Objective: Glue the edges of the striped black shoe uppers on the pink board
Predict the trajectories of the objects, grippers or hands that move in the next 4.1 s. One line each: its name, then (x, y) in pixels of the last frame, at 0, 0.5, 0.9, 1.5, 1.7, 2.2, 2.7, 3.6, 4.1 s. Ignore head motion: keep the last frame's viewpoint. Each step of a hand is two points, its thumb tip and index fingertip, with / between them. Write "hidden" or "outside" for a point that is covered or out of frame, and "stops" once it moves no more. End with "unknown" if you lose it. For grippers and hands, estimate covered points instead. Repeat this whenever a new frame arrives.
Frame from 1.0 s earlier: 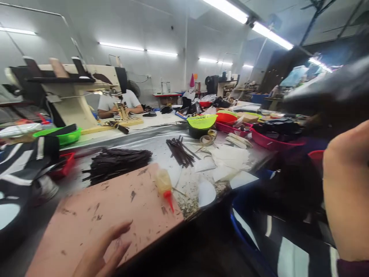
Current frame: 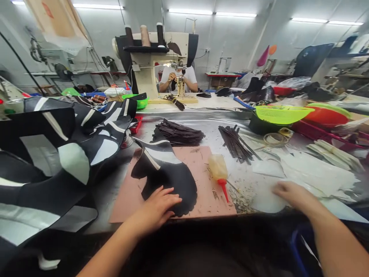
glue squeeze bottle with red nozzle: (218, 169) (218, 169) (218, 169) (218, 169) (218, 169) (218, 169) (247, 159) (224, 149) (225, 150)
striped black shoe upper: (166, 174) (144, 175) (147, 172) (145, 174) (147, 172) (143, 194) (154, 181) (156, 168) hidden
white half-moon toe stiffener: (268, 199) (163, 196) (156, 206) (159, 206) (155, 209) (106, 235) (107, 188) (120, 171) hidden
left hand: (169, 210)/(178, 204) (133, 212)/(141, 216) (142, 207)/(143, 207) (147, 211)/(156, 200) (148, 219)/(158, 203) (124, 212)/(116, 223) (188, 192)/(192, 173) (192, 197)/(195, 164) unknown
right hand: (275, 187)/(276, 190) (172, 191)/(178, 196) (165, 196)/(172, 204) (163, 199)/(161, 194) (157, 214)/(153, 198) (210, 164)/(223, 152) (253, 156)/(243, 157) (217, 149)/(228, 148) (219, 150)/(230, 149)

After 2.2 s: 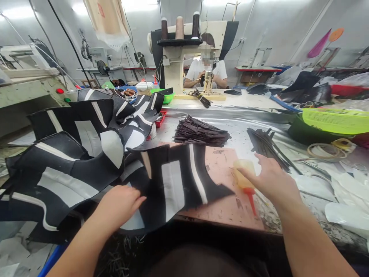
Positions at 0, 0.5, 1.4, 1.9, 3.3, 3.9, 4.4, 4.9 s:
glue squeeze bottle with red nozzle: (244, 176) (286, 169) (256, 153) (257, 154) (256, 172) (255, 180) (256, 187) (260, 190)
striped black shoe upper: (164, 185) (175, 174) (178, 161) hidden (177, 162) stops
white half-moon toe stiffener: (131, 214) (134, 173) (146, 160) hidden (147, 157) stops
left hand: (148, 197)/(140, 206) (209, 191)/(213, 173) (212, 197)/(218, 164) unknown
right hand: (237, 167)/(253, 156) (296, 166)/(280, 165) (248, 152)/(261, 152) (250, 153)/(263, 155) (255, 174)/(259, 171) (254, 180)/(259, 175) (255, 190)/(259, 183) (258, 195)/(263, 183)

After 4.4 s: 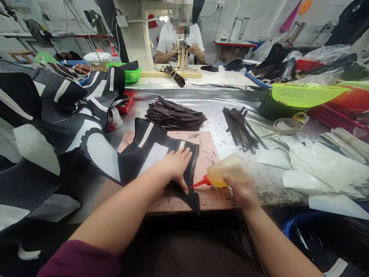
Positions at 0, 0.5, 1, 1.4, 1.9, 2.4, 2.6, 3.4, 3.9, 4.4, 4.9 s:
glue squeeze bottle with red nozzle: (225, 172) (228, 176) (247, 180) (282, 172) (290, 167) (228, 144) (209, 134) (210, 140) (215, 149) (223, 163) (227, 169)
striped black shoe upper: (146, 155) (146, 157) (148, 160) (162, 173) (152, 165) (150, 173) stops
white half-moon toe stiffener: (103, 155) (103, 155) (103, 151) (160, 125) (162, 128) (160, 133) (161, 133) (163, 134) stops
left hand: (186, 195)/(192, 153) (186, 196)/(192, 153) (178, 176)/(166, 171) (129, 186)/(151, 185) (191, 190)/(180, 158) (183, 194)/(178, 156) (183, 194)/(179, 157) (183, 193)/(181, 158) (180, 195)/(180, 157) (181, 196)/(180, 156) (183, 198)/(180, 155)
right hand: (223, 177)/(229, 167) (226, 184)/(231, 169) (254, 181)/(244, 174) (298, 173)/(275, 163) (307, 170)/(283, 154) (225, 146)/(224, 142) (204, 137)/(212, 129) (205, 141)/(211, 135) (214, 152)/(218, 144) (222, 165)/(224, 159) (226, 174)/(230, 165)

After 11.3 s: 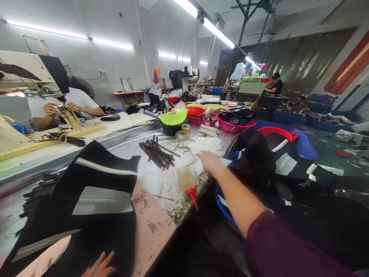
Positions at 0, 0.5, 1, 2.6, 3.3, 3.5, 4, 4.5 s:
glue squeeze bottle with red nozzle: (187, 181) (187, 181) (187, 181) (190, 173) (147, 179) (147, 179) (149, 182) (153, 189)
striped black shoe upper: hidden (93, 239) (95, 235) outside outside outside outside outside
white half-moon toe stiffener: hidden (157, 190) outside outside outside outside outside outside
right hand: (201, 163)/(194, 158) (166, 199)/(164, 188) (124, 274)/(118, 269) (193, 167)/(187, 168) (144, 182)/(157, 173) (144, 182)/(157, 173) (148, 185)/(159, 176) unknown

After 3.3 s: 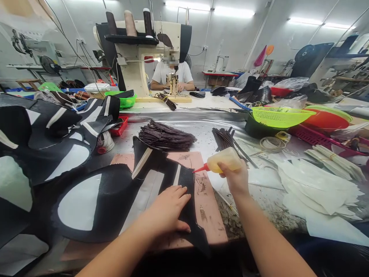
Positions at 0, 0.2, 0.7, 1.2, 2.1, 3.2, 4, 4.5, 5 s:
glue squeeze bottle with red nozzle: (223, 161) (222, 161) (223, 165) (226, 175) (232, 197) (305, 210) (258, 193) (196, 158) (192, 158)
striped black shoe upper: (135, 196) (135, 196) (134, 194) (136, 196) (138, 193) (163, 197) (140, 199) (137, 206) (139, 207)
white half-moon toe stiffener: (80, 202) (81, 203) (81, 201) (82, 202) (85, 201) (174, 146) (154, 157) (146, 160) (147, 160)
left hand: (187, 234)/(189, 196) (188, 232)/(189, 196) (187, 233)/(188, 195) (188, 232)/(189, 195) (190, 236)/(189, 197) (127, 210)/(144, 214) (169, 221)/(177, 186) (172, 231)/(171, 182) (173, 229)/(171, 183)

